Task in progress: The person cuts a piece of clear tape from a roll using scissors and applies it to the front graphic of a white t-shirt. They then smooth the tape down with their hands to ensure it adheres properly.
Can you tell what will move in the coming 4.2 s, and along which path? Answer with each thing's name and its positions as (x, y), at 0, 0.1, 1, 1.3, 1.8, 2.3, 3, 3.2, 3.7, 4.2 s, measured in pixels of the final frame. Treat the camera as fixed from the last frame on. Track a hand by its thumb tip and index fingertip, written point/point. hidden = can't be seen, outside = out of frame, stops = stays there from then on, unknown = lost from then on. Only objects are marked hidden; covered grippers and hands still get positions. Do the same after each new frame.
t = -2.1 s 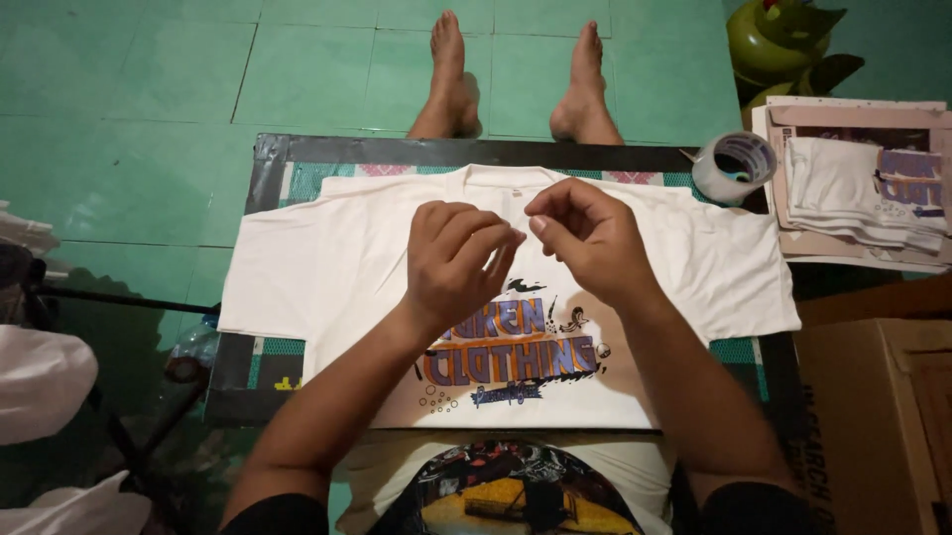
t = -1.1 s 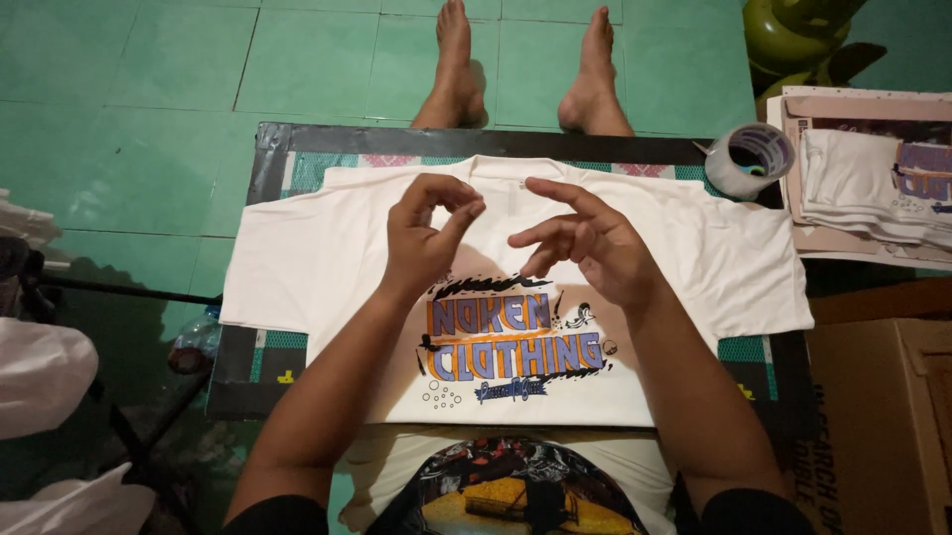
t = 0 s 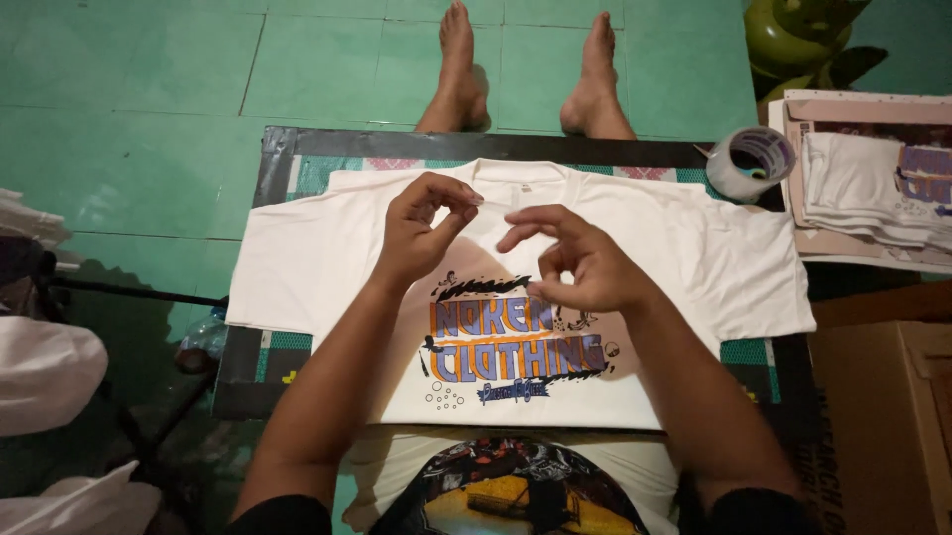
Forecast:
piece of clear tape: (494, 208) (491, 204) (494, 239) (490, 249) (494, 264) (496, 266) (498, 269) stops
left hand: (473, 207)/(468, 197) (475, 209)/(468, 198) (457, 240)/(478, 252) (451, 248)/(478, 260) (457, 258)/(483, 274) (457, 263)/(485, 277) (460, 263)/(486, 281) stops
right hand: (529, 292)/(511, 215) (532, 294)/(509, 198) (557, 334)/(500, 262) (561, 333)/(505, 282) (553, 351)/(493, 288) (559, 347)/(498, 285) (558, 334)/(495, 290) (558, 332)/(495, 288) (558, 330)/(497, 291) (558, 330)/(498, 296)

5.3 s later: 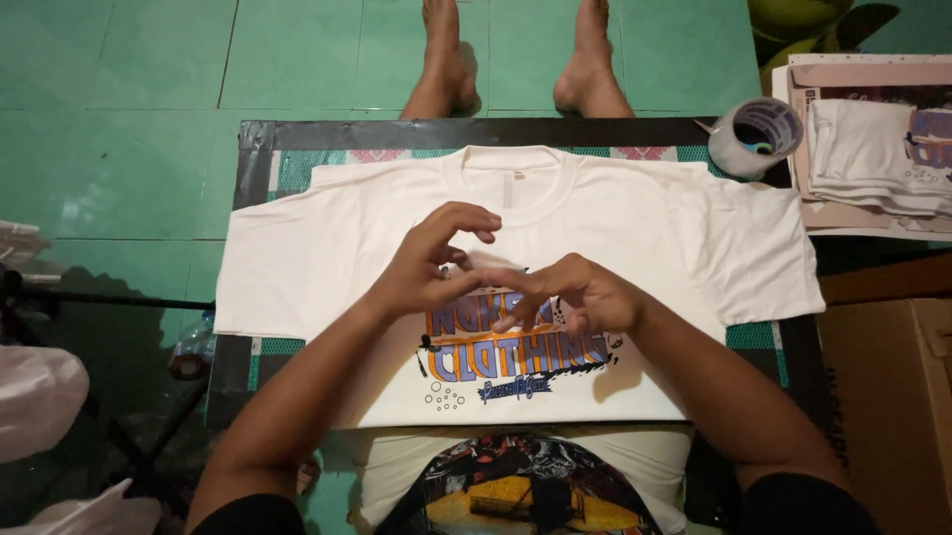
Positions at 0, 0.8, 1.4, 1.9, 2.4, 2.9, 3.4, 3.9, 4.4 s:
piece of clear tape: (498, 259) (509, 247) (506, 241) (512, 229) (507, 262) (516, 244) (508, 244) (507, 240) (498, 236)
left hand: (496, 276)/(495, 225) (496, 284)/(504, 260) (487, 286)/(476, 244) (482, 248)/(481, 237) (497, 263)/(506, 278) (504, 289)/(497, 299) (499, 282)/(504, 287) (499, 279)/(501, 285) (488, 264)/(487, 269)
right hand: (580, 327)/(493, 273) (608, 283)/(523, 224) (553, 266)/(527, 208) (551, 242)/(533, 189) (567, 324)/(521, 246) (603, 291)/(545, 216) (538, 265)/(518, 215) (521, 263)/(507, 215) (501, 282)/(492, 213)

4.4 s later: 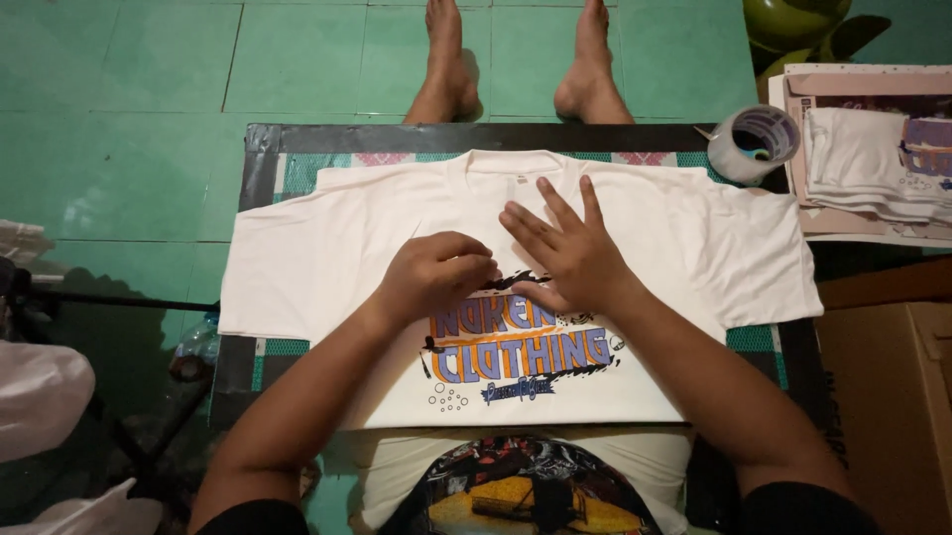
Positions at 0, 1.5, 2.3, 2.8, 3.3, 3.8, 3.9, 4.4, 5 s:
piece of clear tape: (503, 238) (503, 239) (490, 281) (492, 295) (492, 310) (489, 318) (491, 319) (487, 316) (509, 291)
left hand: (493, 265)/(492, 270) (495, 263)/(483, 256) (498, 264)/(489, 258) (502, 275)/(500, 263) (499, 297)/(505, 288) (496, 301)/(488, 284) (500, 302)/(486, 286) (501, 295)/(492, 308) (489, 278)/(509, 286)
right hand: (505, 284)/(497, 215) (506, 295)/(487, 238) (519, 355)/(475, 309) (512, 360)/(469, 313) (527, 384)/(473, 339) (523, 391)/(471, 347) (521, 392)/(472, 349) (512, 372)/(483, 336) (528, 356)/(507, 305)

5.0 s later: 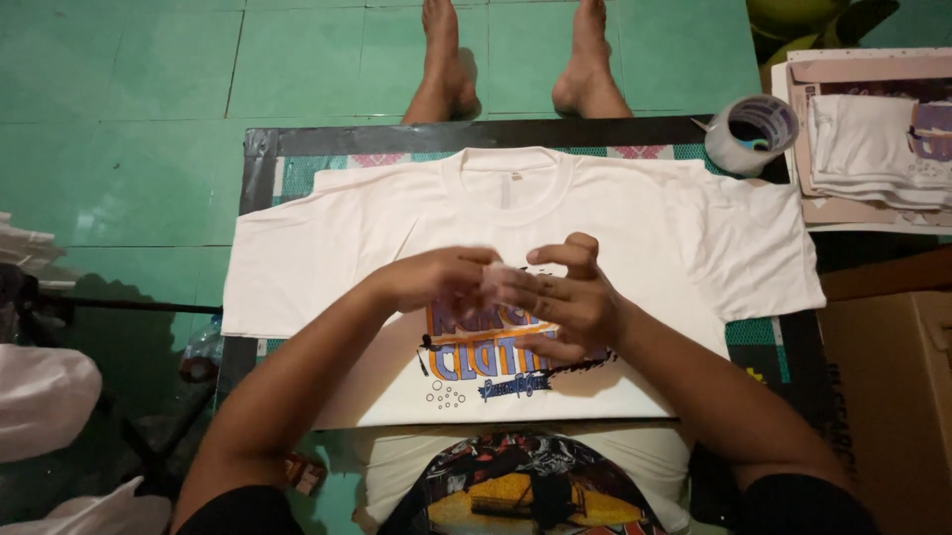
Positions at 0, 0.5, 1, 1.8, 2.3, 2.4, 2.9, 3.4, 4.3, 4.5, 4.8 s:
piece of clear tape: (501, 285) (500, 217) (491, 226) (524, 199) (513, 199) (510, 204) (498, 218) (507, 209) (650, 265) (666, 268) (652, 277)
left hand: (482, 274)/(504, 280) (480, 262)/(497, 225) (458, 258)/(497, 254) (422, 259)/(403, 202) (418, 261)/(396, 204) (418, 261)/(393, 202) (385, 231)/(364, 181) (447, 327)/(430, 252) (489, 374)/(471, 296) (494, 375)/(468, 290) (578, 372)/(577, 319)
right hand: (518, 349)/(496, 298) (553, 282)/(505, 230) (489, 287)/(480, 225) (583, 212)/(523, 186) (552, 248)/(516, 209) (514, 279)/(505, 209) (489, 287)/(483, 218) (505, 273)/(499, 205) (625, 318)/(645, 256) (637, 321)/(660, 263) (596, 336)/(647, 271)

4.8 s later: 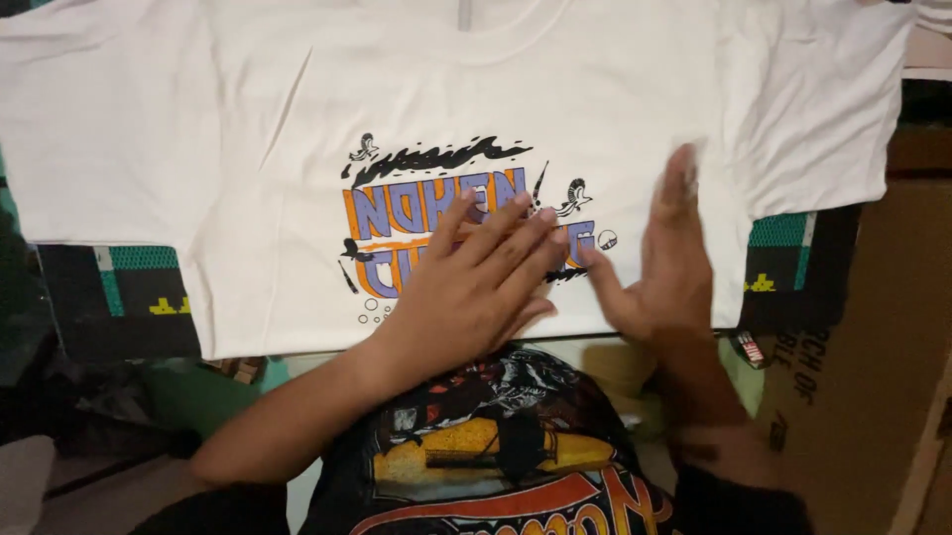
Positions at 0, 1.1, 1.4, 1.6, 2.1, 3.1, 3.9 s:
piece of clear tape: (683, 169) (611, 260) (590, 279) (584, 279) (587, 277) (593, 268) (592, 264)
left hand: (559, 303)/(566, 233) (579, 319)/(588, 195) (575, 326)/(588, 192) (576, 325)/(586, 194) (575, 327)/(589, 194) (569, 333)/(589, 196) (571, 336)/(588, 194)
right hand: (585, 247)/(680, 162) (590, 330)/(591, 258) (588, 360)/(568, 279) (575, 359)/(563, 278) (569, 353)/(568, 279) (631, 265)/(573, 263) (649, 253)/(573, 256)

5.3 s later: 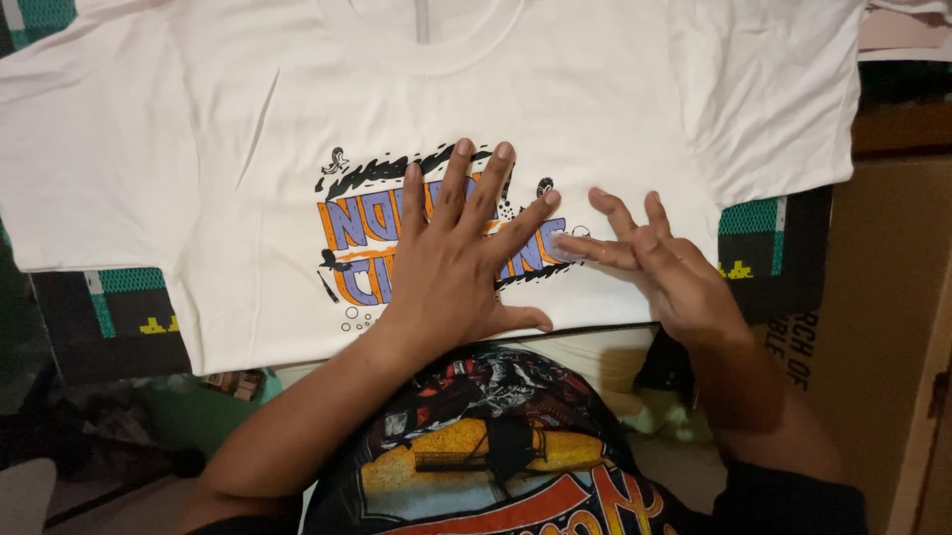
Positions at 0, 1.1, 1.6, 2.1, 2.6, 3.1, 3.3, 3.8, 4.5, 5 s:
piece of clear tape: (576, 247) (584, 238) (634, 211) (607, 187) (611, 184) (612, 188) (613, 185) (508, 189) (458, 199) (467, 191)
left hand: (554, 333)/(556, 189) (557, 332)/(557, 191) (520, 326)/(495, 191) (413, 332)/(344, 203) (360, 318)/(270, 197) (411, 354)/(372, 274) (371, 334)/(343, 291) (414, 348)/(414, 289) (349, 328)/(331, 312) (403, 333)/(335, 238)
right hand: (642, 224)/(563, 239) (664, 205)/(576, 239) (626, 272)/(630, 206) (537, 255)/(598, 171) (588, 231)/(607, 174) (590, 231)/(607, 176) (592, 233)/(609, 174) (474, 258)/(491, 185) (439, 261)/(443, 189) (444, 261)/(455, 187)

